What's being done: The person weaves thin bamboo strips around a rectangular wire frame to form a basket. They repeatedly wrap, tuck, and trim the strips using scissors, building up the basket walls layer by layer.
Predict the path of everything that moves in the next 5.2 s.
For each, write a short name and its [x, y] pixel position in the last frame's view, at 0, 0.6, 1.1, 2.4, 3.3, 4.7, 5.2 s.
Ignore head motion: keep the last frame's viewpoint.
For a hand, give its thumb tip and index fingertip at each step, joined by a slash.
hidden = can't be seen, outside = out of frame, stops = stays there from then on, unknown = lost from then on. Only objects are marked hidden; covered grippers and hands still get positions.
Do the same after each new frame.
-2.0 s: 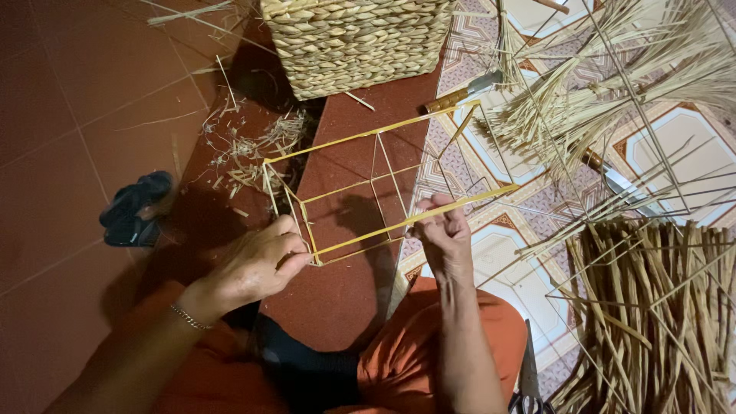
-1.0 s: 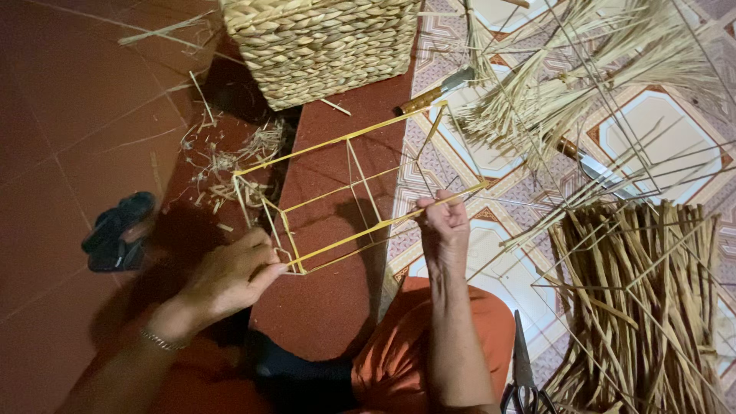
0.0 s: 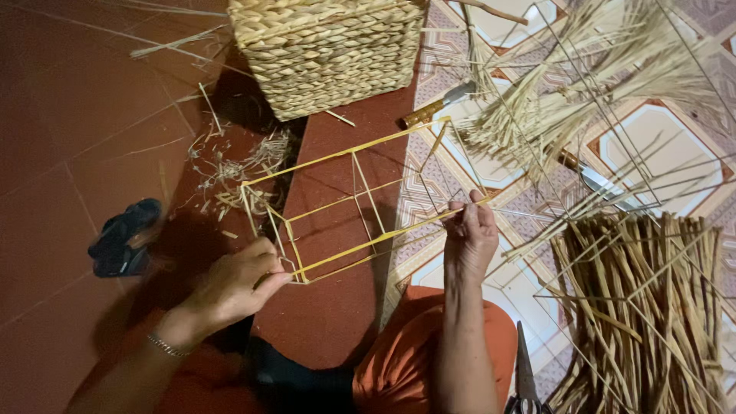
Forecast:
rectangular wire basket frame: [366, 200] [367, 200] [365, 197] [373, 195] [382, 189] stops
left hand: [288, 282]/[273, 280] [295, 279]/[281, 275] [295, 279]/[281, 276] [303, 275]/[294, 272] [315, 271]/[304, 273] [319, 278]/[307, 254] [284, 284]/[293, 252]
right hand: [472, 206]/[474, 193] [479, 201]/[476, 204] [450, 204]/[443, 205] [409, 230]/[413, 218] [402, 229]/[397, 203] [358, 249]/[350, 257] [309, 262]/[312, 257]

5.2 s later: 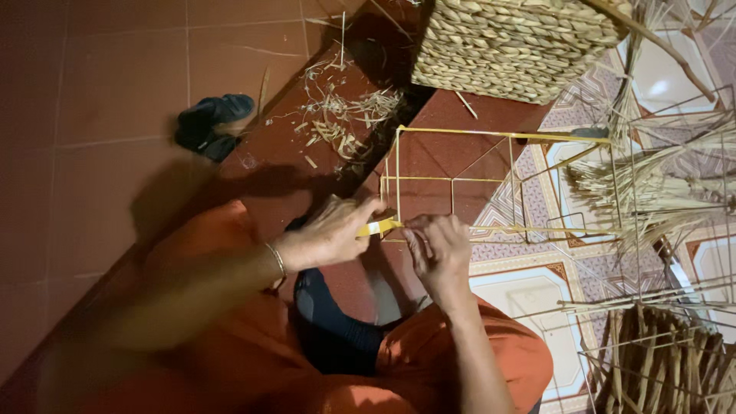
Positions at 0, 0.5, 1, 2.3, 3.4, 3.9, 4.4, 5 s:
rectangular wire basket frame: [500, 186] [498, 180] [506, 174] [534, 184] [534, 184] [534, 184] [543, 180] [535, 179]
roll of yellow tape: [370, 229] [360, 230] [363, 229] [515, 224] [376, 148] [375, 160] [375, 175] [386, 172]
left hand: [359, 237]/[378, 211] [362, 214]/[357, 231] [384, 216]/[362, 232] [542, 209]/[532, 211] [429, 173]/[395, 158] [447, 189]/[438, 177] [455, 202]/[442, 207] [446, 214]/[454, 215]
right hand: [404, 228]/[411, 225] [401, 218]/[406, 218] [418, 201]/[414, 208] [626, 251]/[616, 257] [624, 253]/[616, 261] [633, 247]/[620, 249] [623, 242]/[610, 242] [631, 216]/[613, 224]

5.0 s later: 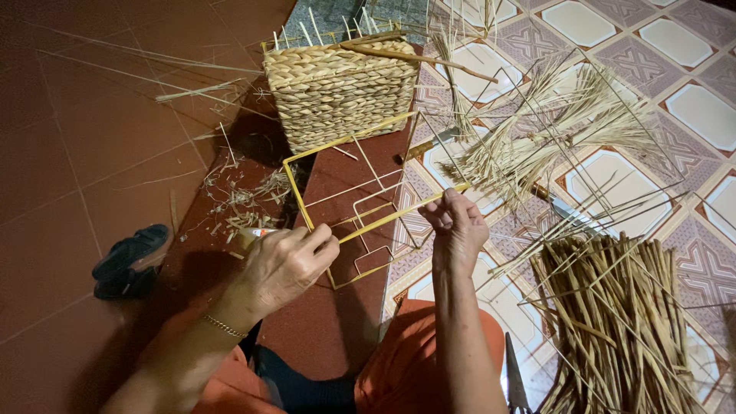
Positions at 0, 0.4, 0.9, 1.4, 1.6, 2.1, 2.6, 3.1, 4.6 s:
right hand: [454, 192]/[448, 202] [452, 191]/[452, 188] [450, 191]/[445, 191] [445, 195]/[442, 188] [427, 209]/[444, 185] [403, 214]/[428, 195] [381, 227]/[394, 199] [383, 226]/[391, 208] [394, 226]/[403, 204]

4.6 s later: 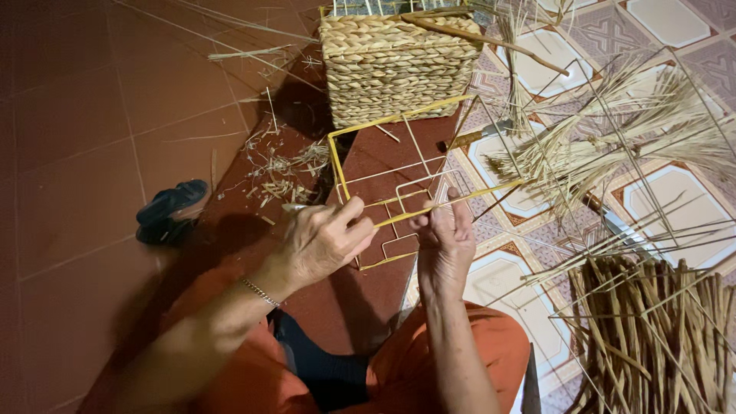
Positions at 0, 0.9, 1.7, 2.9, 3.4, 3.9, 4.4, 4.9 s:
roll of yellow tape: [299, 212] [302, 213] [331, 238] [346, 243] [347, 237] stops
large black scissors: [531, 385] [531, 385] hidden [542, 395] [549, 401] [465, 340] [413, 306] [403, 289]
right hand: [438, 215]/[449, 192] [397, 223]/[407, 195] [399, 221]/[413, 190] outside outside/[564, 409] [513, 381]/[461, 344] [450, 348]/[420, 331] [413, 313]/[400, 297]

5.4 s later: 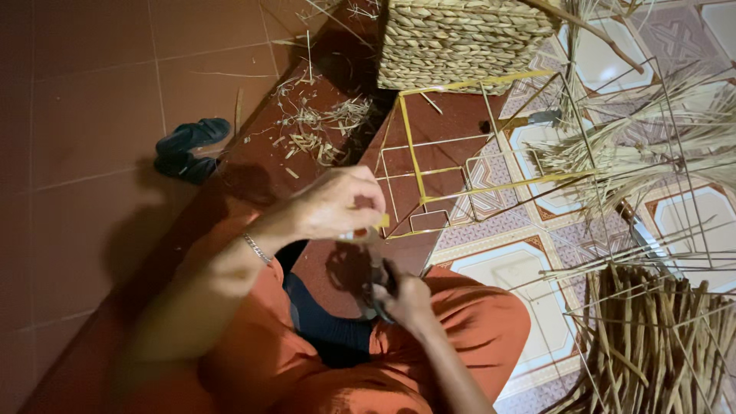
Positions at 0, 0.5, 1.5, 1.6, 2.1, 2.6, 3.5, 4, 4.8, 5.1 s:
rectangular wire basket frame: [481, 153] [481, 153] [497, 172] stops
roll of yellow tape: [359, 228] [390, 229] [366, 226] [370, 206] [421, 186] [410, 197] [426, 145] [434, 140] hidden hidden
large black scissors: [377, 274] [364, 281] [373, 278] stops
left hand: [378, 218]/[372, 216] [408, 232]/[407, 225] [386, 212]/[389, 212] [388, 192]/[389, 191] [421, 178]/[428, 174] [428, 206]/[438, 187] [449, 143]/[439, 136] [449, 131]/[438, 133] [457, 142]/[447, 145] [454, 139]/[448, 143]
right hand: [374, 289]/[386, 260] [371, 293]/[365, 258] [577, 215]/[550, 203] [583, 209]/[553, 199] [505, 207]/[508, 192] [439, 199]/[446, 198] [543, 152]/[553, 150] [529, 146]/[536, 148] [528, 150]/[532, 139] [536, 147]/[522, 141]

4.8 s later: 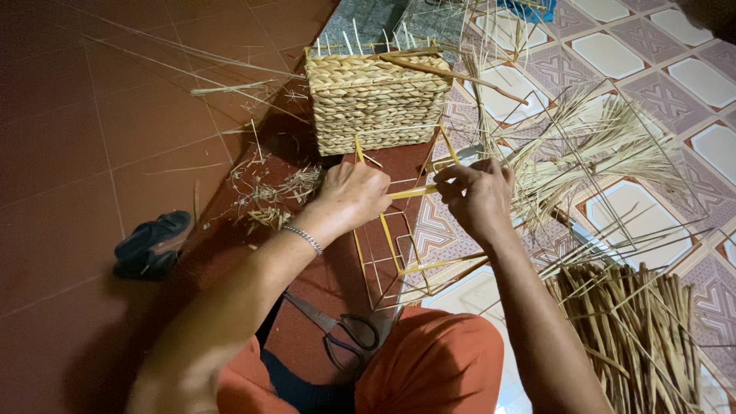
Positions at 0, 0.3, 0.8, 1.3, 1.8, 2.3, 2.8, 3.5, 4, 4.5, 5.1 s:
roll of yellow tape: hidden hidden [350, 225] [365, 224] [375, 218] [372, 211] [372, 211] [372, 211] [372, 211] [370, 211] [347, 209]
left hand: [380, 195]/[374, 199] [378, 192]/[374, 196] [390, 194]/[380, 199] [389, 194]/[381, 195] [381, 201]/[380, 190] [414, 278]/[409, 270] [402, 272]/[406, 267] [426, 268]/[414, 272] [428, 268]/[413, 268] [357, 190]/[353, 190] [360, 203]/[361, 195]
right hand: [439, 189]/[439, 180] [445, 185]/[435, 183] [431, 182]/[433, 163] [417, 277]/[420, 268] [416, 277]/[415, 265] [426, 264]/[431, 245] [474, 260]/[489, 245] [484, 254]/[471, 252] [498, 251]/[484, 255] [505, 254]/[500, 244] [354, 350]/[347, 332]

